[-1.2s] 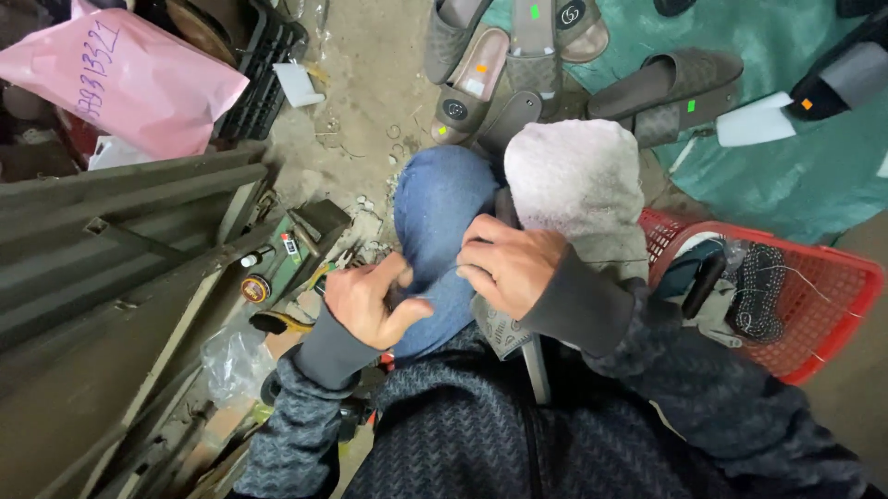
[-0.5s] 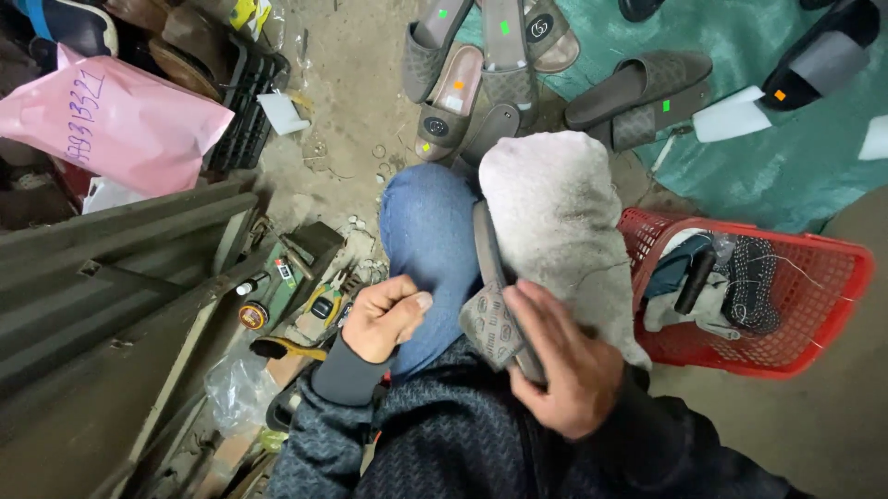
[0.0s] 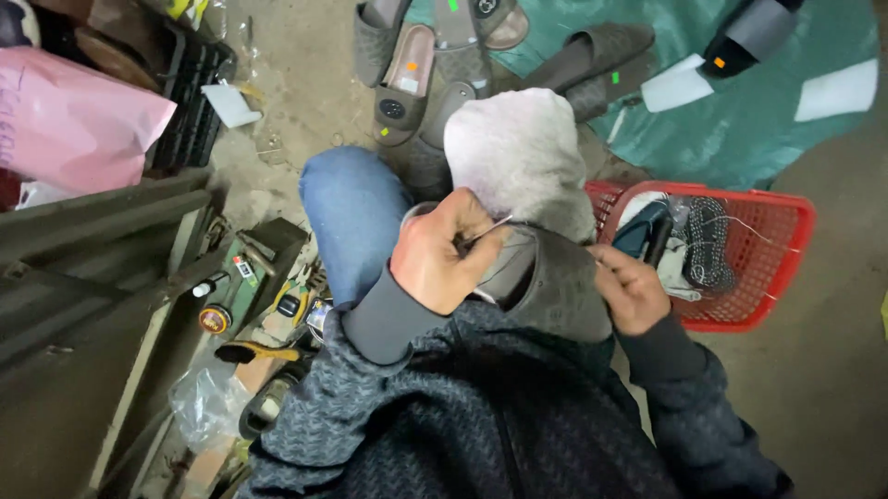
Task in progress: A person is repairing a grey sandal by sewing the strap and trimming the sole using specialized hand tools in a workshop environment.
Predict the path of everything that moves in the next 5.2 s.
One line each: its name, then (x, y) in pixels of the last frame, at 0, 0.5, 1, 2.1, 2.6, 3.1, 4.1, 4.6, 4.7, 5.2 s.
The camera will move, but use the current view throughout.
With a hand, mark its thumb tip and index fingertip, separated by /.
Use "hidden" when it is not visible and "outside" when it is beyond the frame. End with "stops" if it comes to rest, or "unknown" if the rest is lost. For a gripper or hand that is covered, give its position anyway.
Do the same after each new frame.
grey patterned slide sandal: (519, 269) (515, 268) (512, 267) (463, 290) (463, 290) (463, 290) (463, 290) (464, 287) (464, 287) (493, 273)
sewing awl with dark handle: (476, 238) (518, 280) (498, 296) (350, 294) (359, 301) (353, 312) (366, 295) hidden hidden hidden
left hand: (497, 236)/(481, 231) (507, 280)/(511, 272) (488, 293)/(496, 278) (384, 282)/(383, 282) (394, 285)/(392, 291) (385, 294)/(401, 283) (385, 292)/(389, 276) (353, 373)/(383, 332) (389, 371)/(419, 339) (435, 273)/(433, 272)
right hand: (583, 264)/(569, 257) (589, 253)/(574, 238) (593, 262)/(580, 246) (535, 311)/(544, 318) (652, 255)/(662, 249) (522, 328)/(521, 354) (511, 360)/(554, 364) (493, 309)/(534, 347) (497, 304)/(539, 345) (522, 276)/(553, 339)

